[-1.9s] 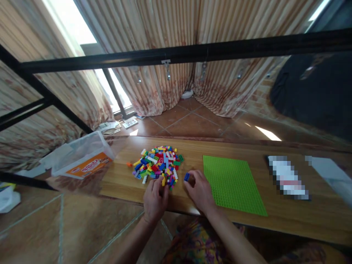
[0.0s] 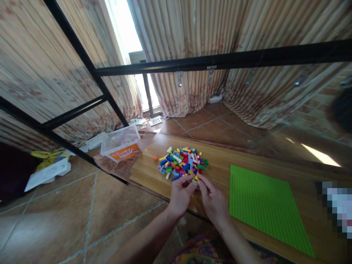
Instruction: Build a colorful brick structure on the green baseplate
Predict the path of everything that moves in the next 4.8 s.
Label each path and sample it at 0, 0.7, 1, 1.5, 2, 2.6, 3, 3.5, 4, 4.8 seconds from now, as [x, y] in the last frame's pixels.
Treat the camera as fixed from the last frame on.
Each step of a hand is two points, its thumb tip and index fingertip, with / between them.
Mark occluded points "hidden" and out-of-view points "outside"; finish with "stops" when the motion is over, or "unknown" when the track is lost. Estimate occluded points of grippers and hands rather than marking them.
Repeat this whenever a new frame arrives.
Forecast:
blue brick: hidden hidden [207, 185] [205, 185] [220, 184] [271, 198] [282, 190] [276, 190] [275, 192] [273, 191]
small purple brick: hidden hidden hidden hidden [174, 173] [219, 179] stops
left hand: [200, 183]/[199, 177] [187, 174]/[191, 164] [160, 168]/[162, 163] [160, 168]/[162, 165] [178, 175]/[175, 175] [216, 180]/[220, 181] [251, 201]/[257, 192] [254, 208]/[258, 197] [256, 214]/[258, 199] [255, 215]/[257, 206]
right hand: [199, 183]/[194, 175] [197, 170]/[194, 167] [210, 179]/[204, 175] [206, 185]/[204, 176] [220, 188]/[218, 188] [272, 202]/[269, 196] [287, 195]/[281, 188] [280, 195]/[273, 187] [278, 197]/[273, 190] [279, 197]/[271, 189]

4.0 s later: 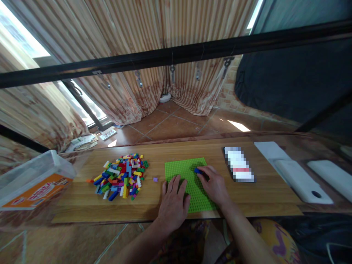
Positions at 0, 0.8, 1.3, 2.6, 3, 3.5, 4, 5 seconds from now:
blue brick: [197, 171] [195, 171] [180, 173] [178, 174] [179, 173] [180, 173] [186, 173] [186, 171]
left hand: [186, 196]/[187, 182] [185, 197]/[186, 189] [185, 198]/[188, 192] [185, 200]/[188, 195] [184, 200]/[188, 194] [183, 199]/[185, 188] [187, 187]/[185, 172] [186, 186]/[185, 173]
right hand: [199, 174]/[196, 169] [198, 174]/[194, 170] [182, 174]/[178, 172] [181, 173]/[178, 174] [182, 174]/[178, 174] [182, 174]/[178, 171] [206, 168]/[201, 167] [190, 171]/[188, 172]

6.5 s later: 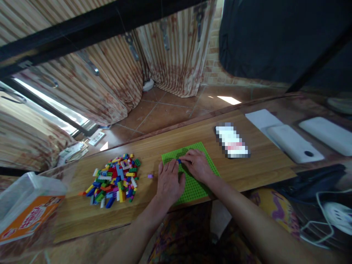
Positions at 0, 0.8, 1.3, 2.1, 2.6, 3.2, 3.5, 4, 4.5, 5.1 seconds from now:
small purple brick: [150, 176] [150, 176] [150, 176] [153, 177] [178, 164] [181, 160] [182, 160] [180, 159] [177, 159] [177, 159]
left hand: [182, 174]/[179, 163] [183, 173]/[180, 159] [185, 177]/[179, 160] [154, 178]/[158, 176] [177, 168]/[178, 159] [172, 171]/[173, 159] [172, 171]/[174, 160] [172, 171]/[174, 160] [173, 172]/[175, 160] [176, 174]/[178, 160]
right hand: [182, 160]/[179, 161] [203, 148]/[195, 147] [201, 154]/[193, 153] [196, 158]/[189, 157] [182, 168]/[176, 163] [184, 161]/[180, 158] [183, 161]/[181, 157] [182, 160]/[180, 157] [179, 159]/[177, 159] [180, 159]/[179, 160]

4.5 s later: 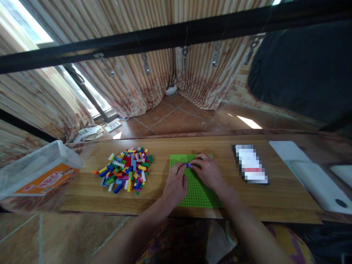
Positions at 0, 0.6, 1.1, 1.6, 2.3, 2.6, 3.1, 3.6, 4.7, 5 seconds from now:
yellow brick: hidden hidden hidden hidden hidden hidden hidden [186, 173] [196, 166] [197, 166]
left hand: [184, 177]/[188, 166] [185, 180]/[190, 167] [184, 179]/[190, 166] [184, 179]/[189, 165] [181, 192]/[186, 177] [140, 175]/[144, 166] [139, 171]/[141, 168] [181, 172]/[186, 172] [184, 174]/[190, 164] [183, 176]/[193, 165]
right hand: [191, 166]/[190, 165] [193, 167]/[191, 167] [193, 167]/[190, 163] [213, 163]/[208, 160] [211, 168]/[206, 165] [210, 169]/[205, 166] [209, 168]/[203, 166] [198, 177]/[194, 167] [199, 167]/[195, 166] [198, 166]/[195, 166]

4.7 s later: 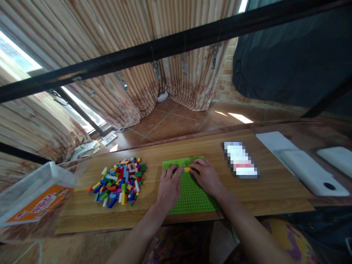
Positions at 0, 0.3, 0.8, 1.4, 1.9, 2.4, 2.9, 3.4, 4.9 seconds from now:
left hand: [177, 178]/[182, 167] [177, 181]/[185, 169] [178, 182]/[186, 170] [177, 181]/[184, 169] [196, 184]/[194, 169] [198, 184]/[193, 170] [194, 186]/[189, 168] [190, 188]/[187, 171] [148, 219]/[153, 207]
right hand: [191, 170]/[188, 169] [190, 169]/[188, 169] [190, 170]/[188, 170] [199, 162]/[193, 161] [200, 161]/[194, 160] [200, 163]/[194, 163] [200, 164]/[193, 164] [199, 165]/[193, 165] [173, 183]/[171, 181]

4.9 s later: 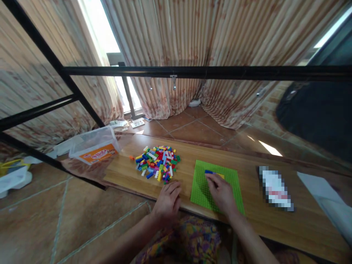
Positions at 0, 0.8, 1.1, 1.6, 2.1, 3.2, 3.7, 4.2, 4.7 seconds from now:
dark green brick: hidden [190, 172] [212, 181] [208, 177] [207, 176] stops
left hand: [178, 198]/[184, 191] [174, 194]/[180, 186] [187, 194]/[192, 183] [200, 181]/[205, 166] [201, 182]/[205, 165] [203, 183]/[210, 175] [202, 183]/[206, 174] [202, 183]/[207, 177] [201, 185]/[208, 179]
right hand: [210, 179]/[205, 177] [191, 176]/[190, 174] [212, 185]/[213, 185] [209, 180]/[210, 180] [209, 179]/[210, 178] [209, 180]/[207, 176] [211, 182]/[207, 176] [212, 185]/[205, 176] [215, 184]/[208, 178]

